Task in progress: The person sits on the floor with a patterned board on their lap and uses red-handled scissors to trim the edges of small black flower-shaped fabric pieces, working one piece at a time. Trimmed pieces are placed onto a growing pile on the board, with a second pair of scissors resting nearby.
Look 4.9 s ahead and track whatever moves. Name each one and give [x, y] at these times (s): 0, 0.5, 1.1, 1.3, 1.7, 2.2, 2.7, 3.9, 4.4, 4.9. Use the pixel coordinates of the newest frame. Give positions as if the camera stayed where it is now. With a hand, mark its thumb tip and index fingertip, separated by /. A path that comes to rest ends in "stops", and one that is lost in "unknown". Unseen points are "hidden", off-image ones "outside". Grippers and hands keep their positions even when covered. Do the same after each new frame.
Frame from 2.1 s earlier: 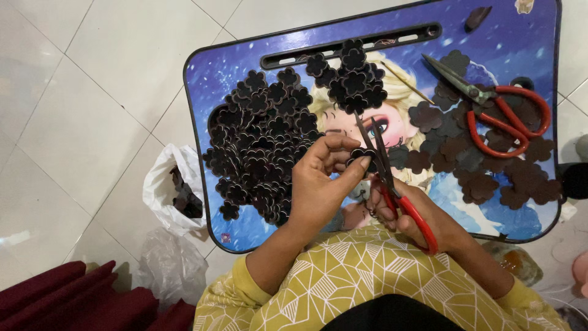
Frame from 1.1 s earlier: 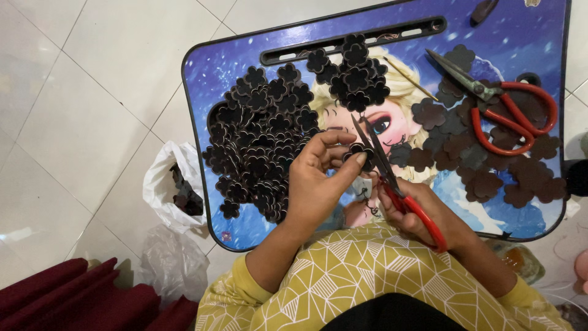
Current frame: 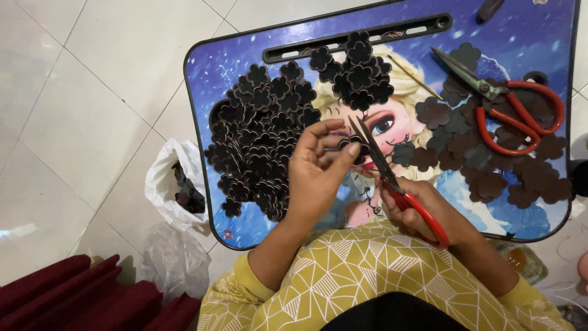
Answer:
black flower-shaped fabric piece: [355, 150] [365, 150] [365, 152] [364, 151] [362, 152] [358, 149] [355, 148] [374, 159] stops
left hand: [352, 148]/[342, 124] [369, 157]/[358, 136] [373, 158]/[360, 135] [371, 157]/[358, 134] [367, 159]/[356, 135] [361, 157]/[349, 136] [357, 154]/[348, 137] [376, 161]/[368, 149] stops
right hand: [407, 213]/[392, 209] [414, 218]/[373, 196] [415, 213]/[381, 204] [414, 215]/[384, 203] [417, 216]/[387, 206] [417, 215]/[385, 208] [404, 216]/[384, 206] [418, 215]/[371, 196] [416, 212]/[377, 199] [413, 211]/[382, 199]

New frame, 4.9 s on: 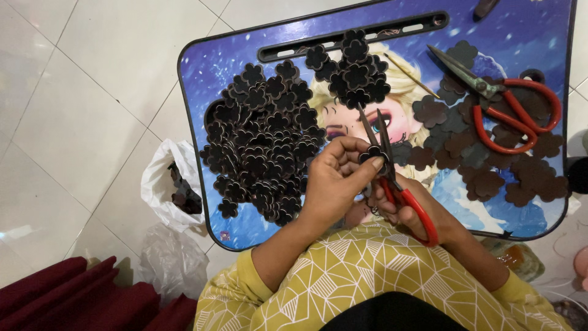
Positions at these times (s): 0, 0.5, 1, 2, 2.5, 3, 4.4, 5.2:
black flower-shaped fabric piece: [373, 159] [368, 159] [364, 160] [358, 156] [359, 157] [360, 155] [351, 147] [355, 150]
left hand: [377, 163]/[369, 151] [370, 163]/[365, 148] [366, 162]/[361, 148] [358, 156]/[356, 134] [361, 160]/[351, 131] [364, 158]/[353, 132] [351, 153]/[346, 132] [354, 153]/[347, 137]
right hand: [411, 211]/[380, 199] [408, 210]/[385, 201] [409, 212]/[381, 201] [416, 215]/[366, 179] [403, 219]/[367, 189] [404, 218]/[370, 186] [404, 212]/[371, 192] [394, 223]/[366, 196]

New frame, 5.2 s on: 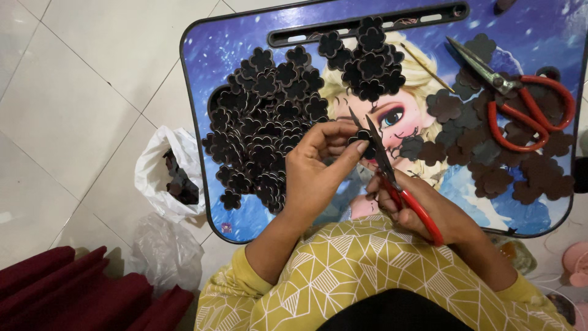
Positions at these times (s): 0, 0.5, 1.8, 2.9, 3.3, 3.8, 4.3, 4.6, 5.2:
right hand: [402, 218]/[370, 190] [399, 216]/[370, 186] [382, 207]/[365, 177] [404, 218]/[368, 187] [416, 210]/[366, 169] [413, 210]/[367, 185] [415, 208]/[377, 200] [415, 208]/[375, 199] [401, 209]/[384, 198]

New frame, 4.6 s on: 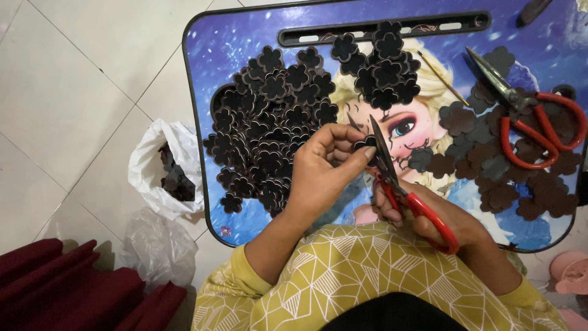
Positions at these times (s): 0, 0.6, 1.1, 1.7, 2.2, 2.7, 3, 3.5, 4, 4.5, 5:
red-handled scissors: [390, 181] [391, 180] [396, 175] [397, 178] [396, 175] [393, 176] [394, 179] [394, 178] [395, 176] [396, 179] [404, 172]
black flower-shaped fabric piece: [366, 149] [367, 147] [373, 148] [380, 156] [377, 156] [371, 155] [372, 158] [373, 158] [370, 157] [368, 157] [363, 151]
left hand: [370, 151]/[362, 139] [370, 150]/[363, 139] [370, 152]/[361, 139] [382, 161]/[375, 152] [381, 160]/[375, 148] [374, 154]/[372, 147] [376, 157]/[373, 150] [377, 158]/[373, 150] [374, 159]/[370, 147] [372, 160]/[369, 148] [368, 151]/[366, 142]
right hand: [421, 221]/[377, 205] [403, 217]/[385, 205] [420, 216]/[369, 187] [428, 221]/[367, 179] [425, 217]/[382, 198] [422, 221]/[376, 193] [420, 222]/[375, 193] [421, 224]/[381, 197] [422, 222]/[388, 201] [421, 223]/[392, 205] [422, 218]/[392, 199]

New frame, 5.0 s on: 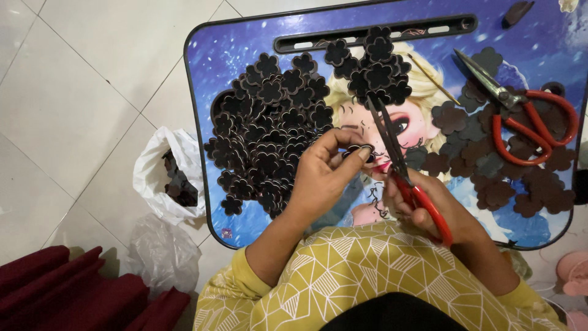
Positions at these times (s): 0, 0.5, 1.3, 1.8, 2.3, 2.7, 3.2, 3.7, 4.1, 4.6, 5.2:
red-handled scissors: [401, 172] [393, 174] [392, 178] [392, 177] [392, 176] [396, 173] [393, 176] stops
left hand: [365, 153]/[363, 144] [366, 155]/[362, 134] [363, 154]/[363, 136] [367, 156]/[357, 126] [368, 155]/[357, 126] [364, 154]/[356, 133] [366, 155]/[363, 135] [366, 158]/[362, 142] [367, 157]/[363, 143] [364, 157]/[358, 141] [372, 159]/[362, 131]
right hand: [420, 216]/[391, 200] [412, 217]/[378, 193] [414, 221]/[375, 193] [410, 218]/[385, 203] [407, 216]/[389, 206] [414, 211]/[388, 202] [412, 217]/[376, 190] [413, 219]/[383, 204] [412, 221]/[391, 208] [410, 222]/[393, 211] [414, 223]/[376, 192]

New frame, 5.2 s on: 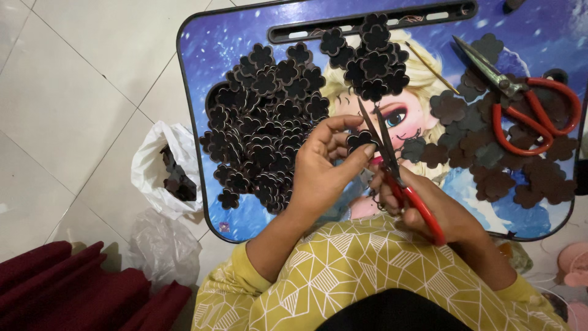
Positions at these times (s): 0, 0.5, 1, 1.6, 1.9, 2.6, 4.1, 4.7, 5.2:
left hand: [370, 151]/[360, 122] [372, 151]/[360, 123] [370, 154]/[355, 119] [370, 154]/[353, 117] [368, 154]/[351, 115] [359, 148]/[343, 112] [375, 154]/[366, 142] [374, 155]/[367, 144] [356, 142]/[345, 121]
right hand: [412, 215]/[375, 184] [414, 216]/[373, 182] [417, 213]/[378, 197] [417, 215]/[386, 203] [417, 214]/[392, 206] [415, 215]/[395, 208] [417, 213]/[372, 192] [415, 213]/[381, 198] [412, 199]/[373, 183]

